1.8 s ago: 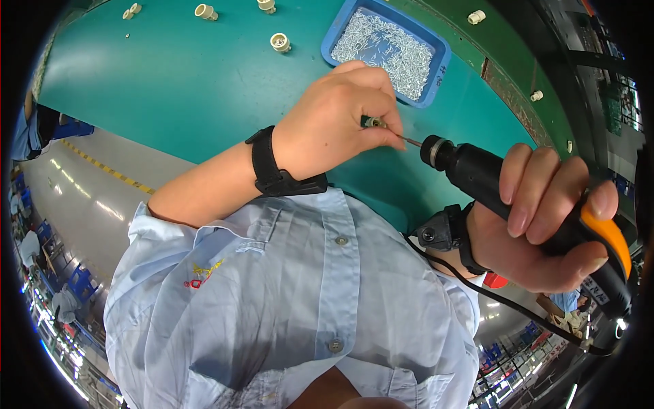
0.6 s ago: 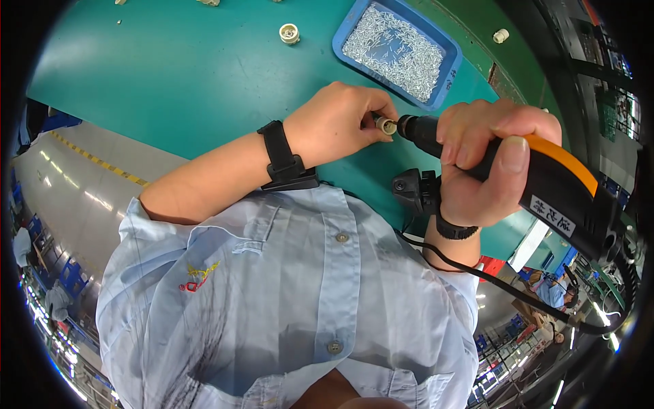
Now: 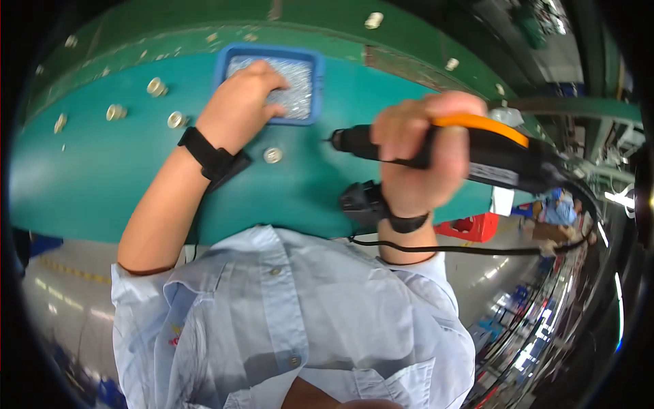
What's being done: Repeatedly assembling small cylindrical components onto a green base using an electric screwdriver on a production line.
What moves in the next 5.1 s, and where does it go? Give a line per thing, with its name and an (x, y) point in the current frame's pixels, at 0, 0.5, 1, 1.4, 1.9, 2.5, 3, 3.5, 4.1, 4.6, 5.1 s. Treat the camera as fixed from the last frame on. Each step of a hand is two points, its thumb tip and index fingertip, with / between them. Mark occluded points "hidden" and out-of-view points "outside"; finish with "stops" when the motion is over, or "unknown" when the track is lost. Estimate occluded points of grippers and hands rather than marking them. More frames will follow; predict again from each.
black and orange electric screwdriver: (450, 150) (427, 154) (375, 185) (348, 184) (362, 185) (338, 164) (321, 160) (357, 158) (463, 193) (450, 185) (438, 180)
cream cylindrical socket: (273, 155) (273, 155) (273, 155) (273, 155) (273, 155) (269, 153) (268, 158) (258, 152) outside outside outside
left hand: (281, 106)/(282, 88) (266, 99)/(269, 88) (277, 163)/(270, 156) (273, 163)/(271, 156) (280, 168)/(279, 157) (281, 164)/(271, 150) (281, 166)/(273, 152) (275, 154)/(266, 147) outside (258, 163)/(265, 151) (257, 106)/(251, 97)
right hand: (465, 135)/(438, 105) (458, 141)/(432, 108) (489, 231)/(435, 147) (445, 215)/(377, 136) (478, 221)/(410, 138) (393, 156)/(336, 103) (323, 137)/(302, 107) (400, 157)/(364, 114) (482, 193)/(472, 163) (472, 183)/(457, 148) unknown

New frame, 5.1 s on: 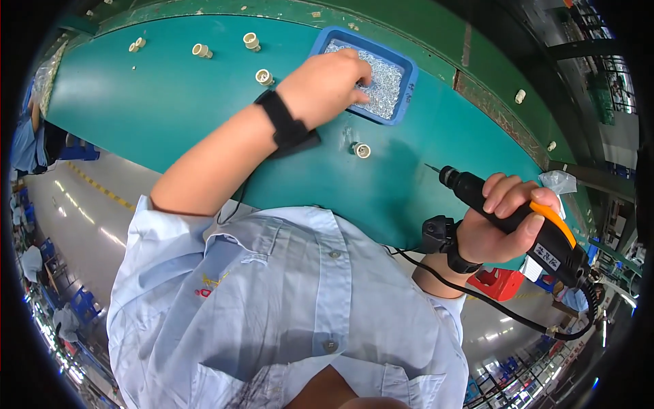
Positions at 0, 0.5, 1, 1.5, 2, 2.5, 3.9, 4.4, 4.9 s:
black and orange electric screwdriver: (520, 220) (514, 213) (504, 216) (495, 213) (482, 176) (465, 152) (503, 212) (488, 212) (483, 197)
cream cylindrical socket: (362, 150) (362, 150) (362, 150) (362, 150) (377, 149) (379, 149) hidden hidden (378, 151)
left hand: (368, 97)/(364, 87) (376, 101)/(376, 96) (389, 168)/(389, 162) (384, 166)/(389, 158) (378, 160)/(382, 144) (379, 157)/(382, 143) (379, 147)/(382, 138) (385, 168)/(387, 158) (377, 162)/(386, 147)

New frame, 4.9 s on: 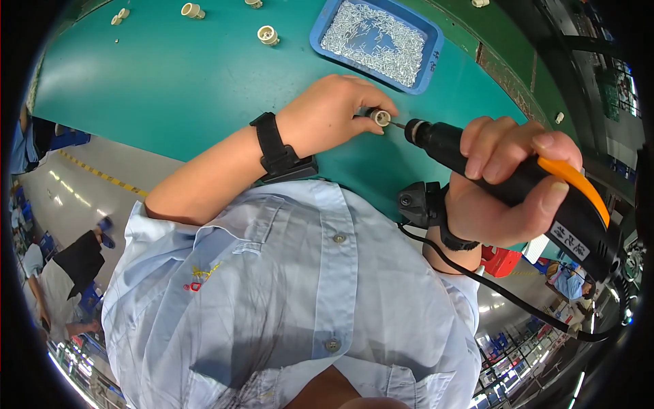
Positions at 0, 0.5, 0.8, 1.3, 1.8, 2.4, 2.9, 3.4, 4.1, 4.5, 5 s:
black and orange electric screwdriver: (519, 184) (509, 167) (506, 156) (549, 217) (546, 228) (550, 229) (539, 210) (541, 206) (543, 205) (543, 211) (523, 227)
cream cylindrical socket: (381, 118) (384, 122) (383, 121) (409, 40) outside stops
cream cylindrical socket: hidden hidden hidden outside outside (353, 116) (362, 114) stops
left hand: (379, 131)/(390, 114) (381, 132)/(391, 115) (380, 132)/(387, 116) outside outside (347, 124)/(352, 113) (375, 66)/(376, 55) (374, 48)/(377, 38) (372, 43)/(372, 36) (376, 63)/(375, 58) (370, 140)/(368, 125)
right hand: (566, 205)/(547, 142) (515, 149)/(508, 111) (504, 132)/(489, 99) (579, 254)/(579, 207) (566, 239)/(563, 201) (564, 224)/(556, 185) (568, 222)/(561, 182) (572, 230)/(570, 178) (585, 228)/(580, 164) (600, 270)/(606, 185) (583, 317)/(608, 230)

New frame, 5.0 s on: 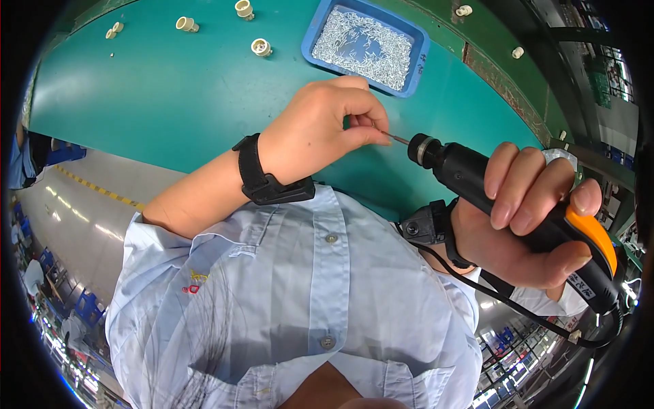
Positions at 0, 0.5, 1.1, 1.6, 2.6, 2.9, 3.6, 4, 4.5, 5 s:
black and orange electric screwdriver: (521, 208) (520, 186) (506, 164) (490, 145) (508, 190) (510, 196) (513, 175) (507, 158) (549, 232) (532, 218)
cream cylindrical socket: (371, 118) (371, 118) (377, 118) (377, 122) (382, 117) (382, 117) (383, 125) (382, 125) (405, 95) outside
left hand: (380, 142)/(377, 128) (363, 132)/(366, 121) (371, 130)/(360, 123) (368, 128)/(359, 122) (371, 133)/(374, 124) (377, 137)/(379, 122) (376, 133)/(390, 119) (376, 132)/(386, 117) (396, 113)/(407, 89) outside
right hand: (581, 278)/(591, 203) (574, 219)/(560, 146) (551, 181)/(525, 111) (511, 135)/(484, 89) (574, 248)/(562, 171) (573, 254)/(568, 177) (551, 176)/(528, 115) (516, 139)/(492, 106) (578, 288)/(585, 228) (550, 233)/(545, 196)

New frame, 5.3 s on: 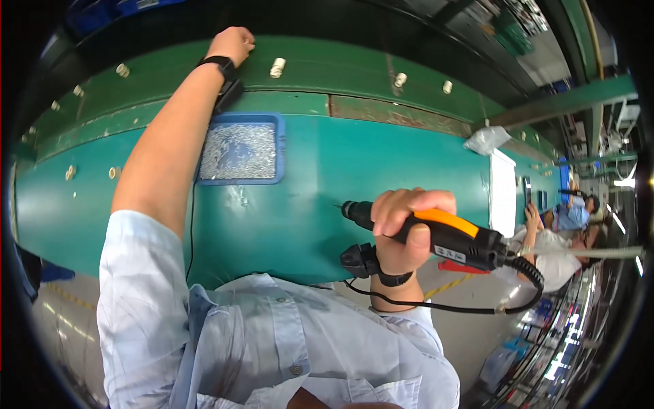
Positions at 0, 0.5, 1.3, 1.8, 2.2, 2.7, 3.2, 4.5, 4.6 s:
black and orange electric screwdriver: (424, 230) (408, 215) (388, 214) (369, 224) (352, 227) (348, 211) (325, 181) (325, 210) (328, 209)
cream cylindrical socket: (253, 146) (271, 210) (264, 210) (264, 210) (264, 210) (264, 210) (274, 202) hidden hidden
left hand: (252, 43)/(252, 41) (280, 217)/(279, 205) (263, 148)/(261, 144) (284, 216)/(279, 208) (287, 221)/(281, 215) (277, 210)/(267, 207) (283, 212)/(273, 207) (282, 216)/(276, 210) (281, 217)/(276, 210)
right hand: (429, 233)/(418, 201) (426, 212)/(407, 183) (421, 212)/(398, 183) (458, 246)/(410, 193) (432, 250)/(378, 196) (397, 205)/(348, 166) (328, 155)/(309, 134) (389, 217)/(328, 172) (395, 215)/(332, 168)

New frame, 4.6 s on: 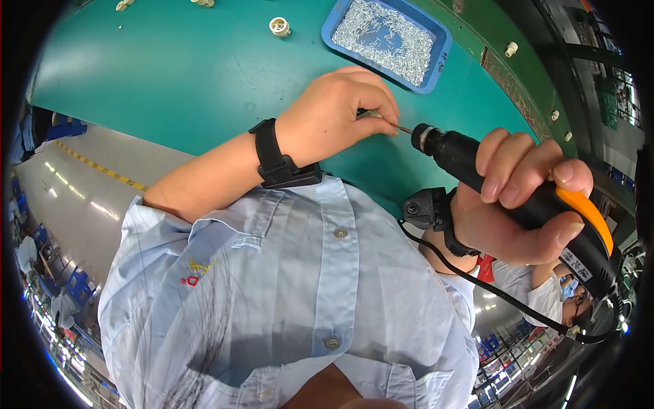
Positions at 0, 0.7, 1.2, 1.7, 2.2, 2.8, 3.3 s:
black and orange electric screwdriver: (523, 196) (521, 210) (512, 176) (504, 166) (506, 153) (505, 121) (486, 98)
left hand: (387, 135)/(387, 124) (374, 123)/(384, 112) (372, 118)/(385, 105) (366, 118)/(383, 107) (371, 120)/(384, 106) (376, 125)/(385, 108) (375, 123)/(380, 106)
right hand: (575, 253)/(572, 175) (572, 264)/(576, 201) (563, 210)/(554, 139) (549, 185)/(528, 123) (519, 138)/(506, 99) (488, 70)/(471, 43) (454, 39)/(449, 33)

